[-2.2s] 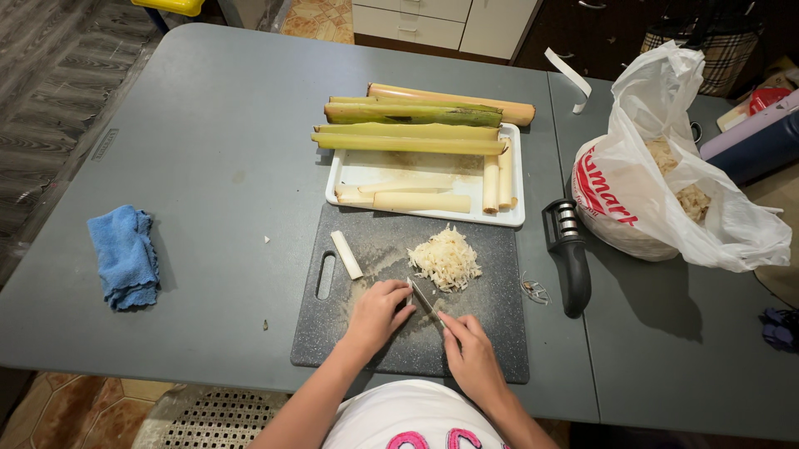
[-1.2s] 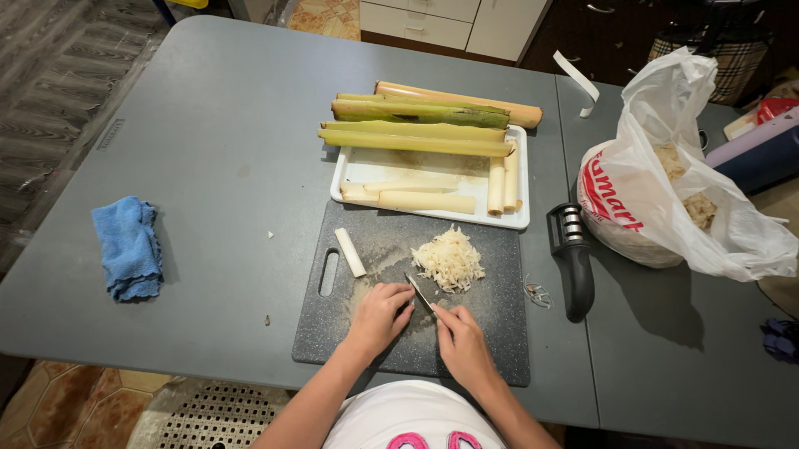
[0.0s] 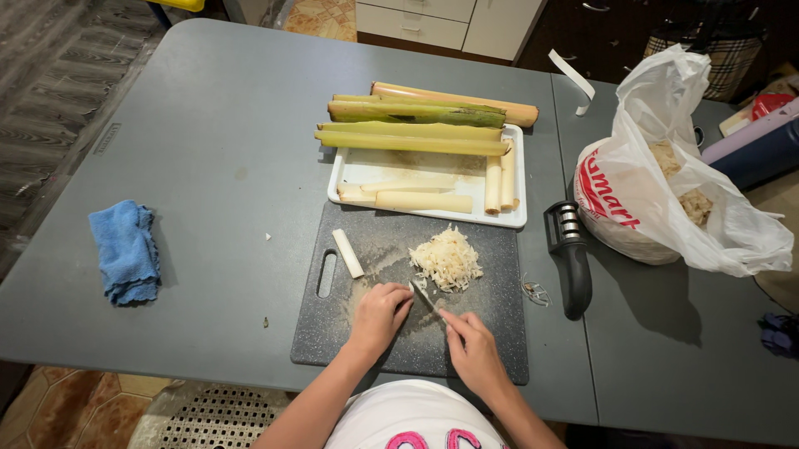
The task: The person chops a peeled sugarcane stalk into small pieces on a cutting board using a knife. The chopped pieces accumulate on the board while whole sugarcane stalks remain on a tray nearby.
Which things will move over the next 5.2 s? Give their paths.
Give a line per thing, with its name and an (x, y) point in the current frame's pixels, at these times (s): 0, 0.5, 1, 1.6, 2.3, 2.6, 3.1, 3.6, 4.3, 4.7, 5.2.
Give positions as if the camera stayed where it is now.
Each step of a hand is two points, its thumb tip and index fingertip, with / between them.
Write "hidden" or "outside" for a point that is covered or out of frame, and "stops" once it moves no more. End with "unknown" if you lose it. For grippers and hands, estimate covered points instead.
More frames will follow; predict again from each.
small knife with green handle: (431, 306) (427, 305) (426, 305) (454, 321) (432, 322) (425, 310) (426, 312) (428, 318) (457, 298) (463, 320) (428, 306)
left hand: (409, 303)/(409, 296) (410, 303)/(410, 297) (410, 304)/(409, 297) (440, 265)/(432, 257) (409, 305)/(407, 299) (408, 304)/(407, 300) (408, 305)/(406, 301) (407, 304)/(405, 302) (447, 288)/(438, 285) (436, 262)/(437, 247) (344, 244)/(317, 225)
right hand: (450, 329)/(442, 310) (443, 324)/(436, 307) (442, 324)/(435, 308) (459, 337)/(463, 310) (449, 345)/(440, 326) (442, 333)/(434, 315) (441, 331)/(433, 316) (443, 336)/(434, 321) (463, 325)/(463, 299) (467, 344)/(476, 318) (436, 319)/(434, 304)

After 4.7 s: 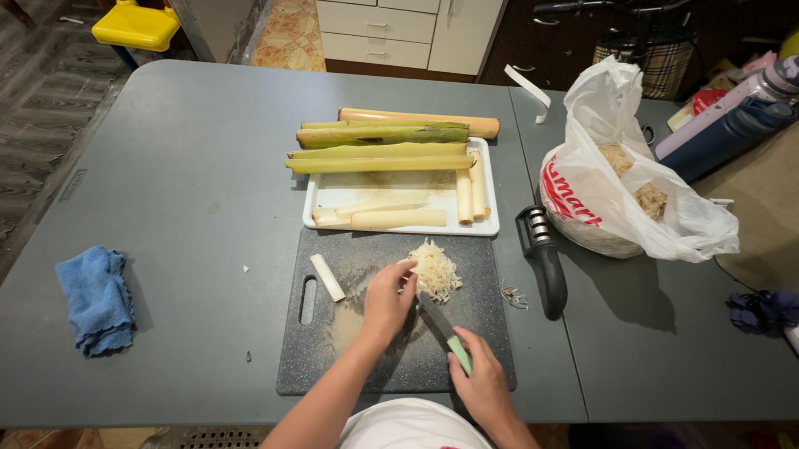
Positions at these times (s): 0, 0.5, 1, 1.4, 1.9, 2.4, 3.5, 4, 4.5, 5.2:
small knife with green handle: (446, 332) (412, 321) (409, 311) (387, 305) (386, 306) (385, 321) (391, 325) (411, 323) stops
peeled sugarcane piece: (327, 277) (329, 275) (350, 277) (365, 287) (365, 290) (361, 287) (364, 277) (384, 314) (384, 314) (385, 307)
split half of peeled sugarcane: hidden hidden hidden hidden hidden hidden (260, 290) (260, 290) (272, 269) (334, 274)
left hand: (415, 276)/(414, 261) (323, 267)/(295, 250) (347, 269)/(341, 257) (368, 291)/(362, 278) (368, 295)/(363, 281) (362, 294)/(355, 281) (370, 285)/(366, 270) (353, 288)/(342, 277) (275, 281)/(258, 265) (386, 317)/(380, 298)
right hand: (452, 356)/(459, 328) (421, 333)/(417, 319) (417, 329)/(414, 307) (402, 329)/(393, 307) (401, 332)/(393, 309) (400, 335)/(391, 317) (411, 342)/(401, 327) (429, 344)/(422, 327) stops

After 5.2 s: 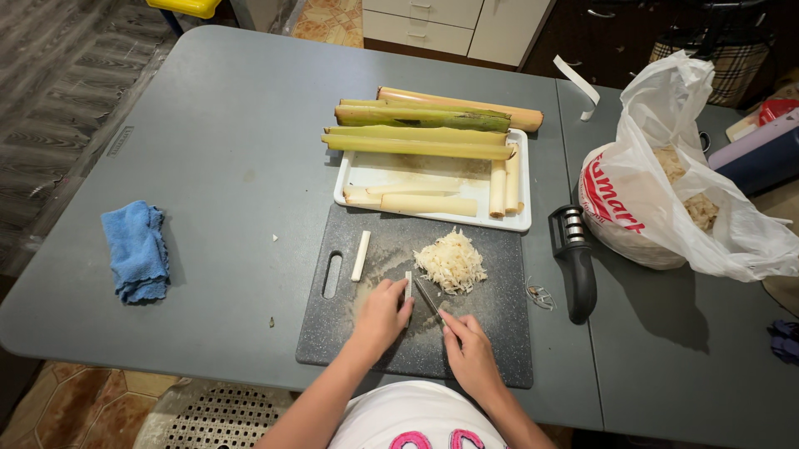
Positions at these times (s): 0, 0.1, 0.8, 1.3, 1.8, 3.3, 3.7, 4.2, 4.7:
peeled sugarcane piece: (408, 292) (406, 291) (406, 295) (404, 296) (405, 298) (408, 309) (406, 302) (405, 308) (406, 310)
left hand: (409, 301)/(404, 283) (408, 298)/(406, 281) (405, 299)/(404, 279) (404, 298)/(402, 281) (404, 298)/(401, 285) (412, 288)/(409, 278) (406, 302)/(401, 291) (405, 304)/(401, 295) (406, 305)/(400, 300)

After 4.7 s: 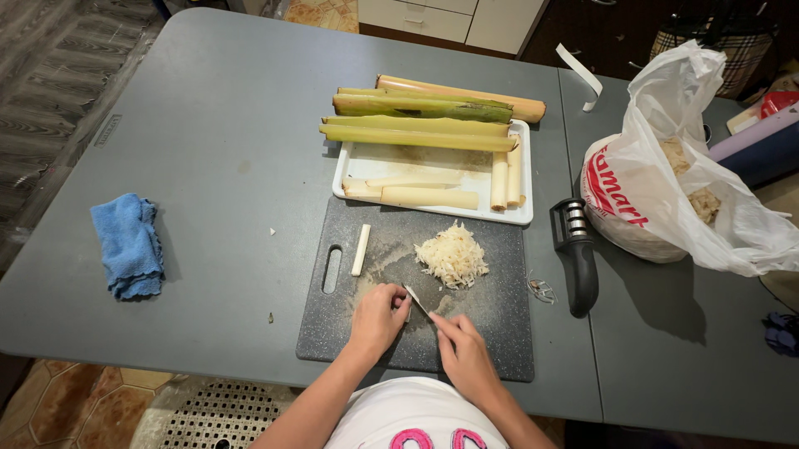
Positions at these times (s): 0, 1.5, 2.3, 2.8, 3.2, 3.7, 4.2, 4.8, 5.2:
small knife with green handle: (426, 312) (441, 314) (426, 302) (426, 304) (428, 307) (428, 310) (444, 296) (439, 315) (428, 313)
peeled sugarcane piece: (408, 307) (410, 308) (410, 289) stops
left hand: (407, 302)/(402, 297) (419, 312)/(415, 294) (410, 302)/(409, 291) (407, 302)/(409, 290) (407, 302)/(409, 292) (407, 302)/(408, 294) (431, 290)/(416, 281) (421, 278)/(418, 268) (408, 301)/(406, 293)
right hand: (441, 333)/(432, 313) (457, 340)/(454, 320) (441, 325)/(434, 307) (443, 330)/(435, 310) (444, 331)/(437, 312) (446, 333)/(439, 315) (451, 323)/(452, 297) (456, 340)/(450, 321) (446, 340)/(437, 319)

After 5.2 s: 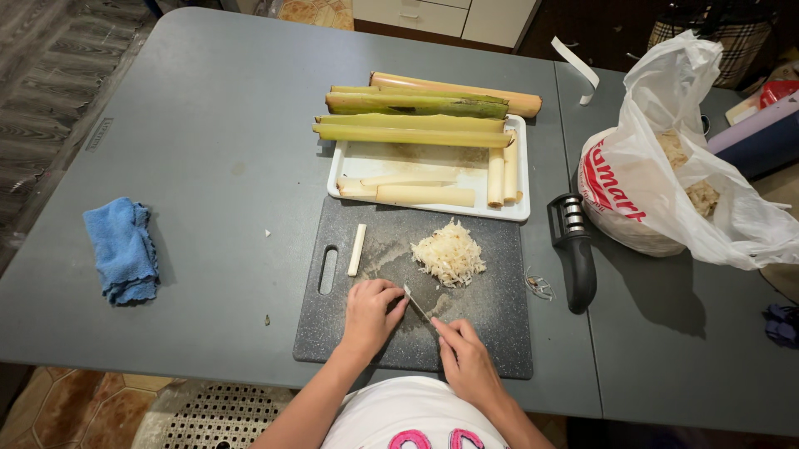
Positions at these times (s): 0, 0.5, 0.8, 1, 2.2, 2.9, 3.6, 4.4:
small knife with green handle: (424, 314) (423, 313) (418, 303) (424, 312) (458, 311) (422, 299) (420, 290) (416, 290)
split half of peeled sugarcane: (356, 249) (356, 249) (356, 249) (356, 249) (356, 249) (363, 244) (404, 278) (402, 279)
left hand: (404, 302)/(402, 294) (403, 302)/(401, 296) (403, 301)/(401, 298) (404, 301)/(401, 299) (439, 244)/(439, 237) (366, 251)/(358, 240) (403, 289)/(401, 274) (402, 292)/(401, 278)
right hand: (443, 341)/(434, 320) (441, 337)/(432, 316) (434, 329)/(426, 310) (442, 338)/(432, 319) (469, 338)/(469, 313) (437, 324)/(432, 305) (432, 320)/(425, 293) (430, 322)/(424, 295)

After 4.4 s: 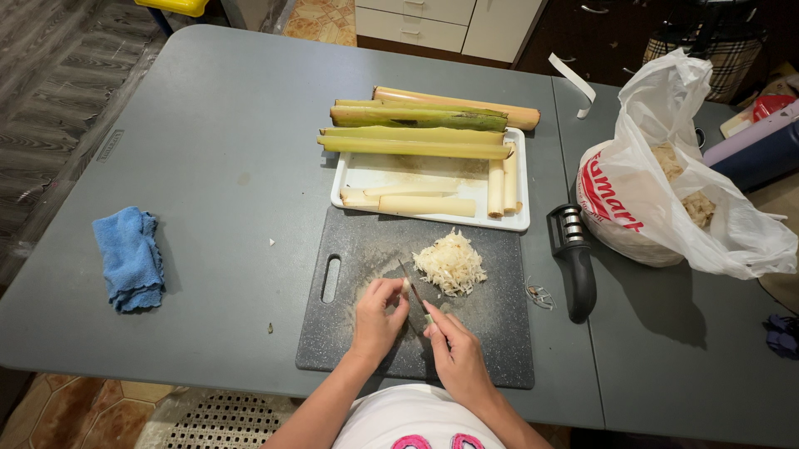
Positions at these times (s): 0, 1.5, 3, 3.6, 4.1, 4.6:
small knife with green handle: (418, 297) (419, 319) (434, 309) (424, 301) (424, 306) (424, 310)
split half of peeled sugarcane: (404, 286) (404, 297) (407, 301) (405, 303) stops
thin peeled sugarcane strip: hidden (419, 283) (355, 264) stops
right hand: (433, 328)/(426, 302) (432, 340)/(423, 320) (449, 338)/(444, 319) (439, 323)/(433, 305) (440, 329)/(433, 311) (441, 333)/(434, 316)

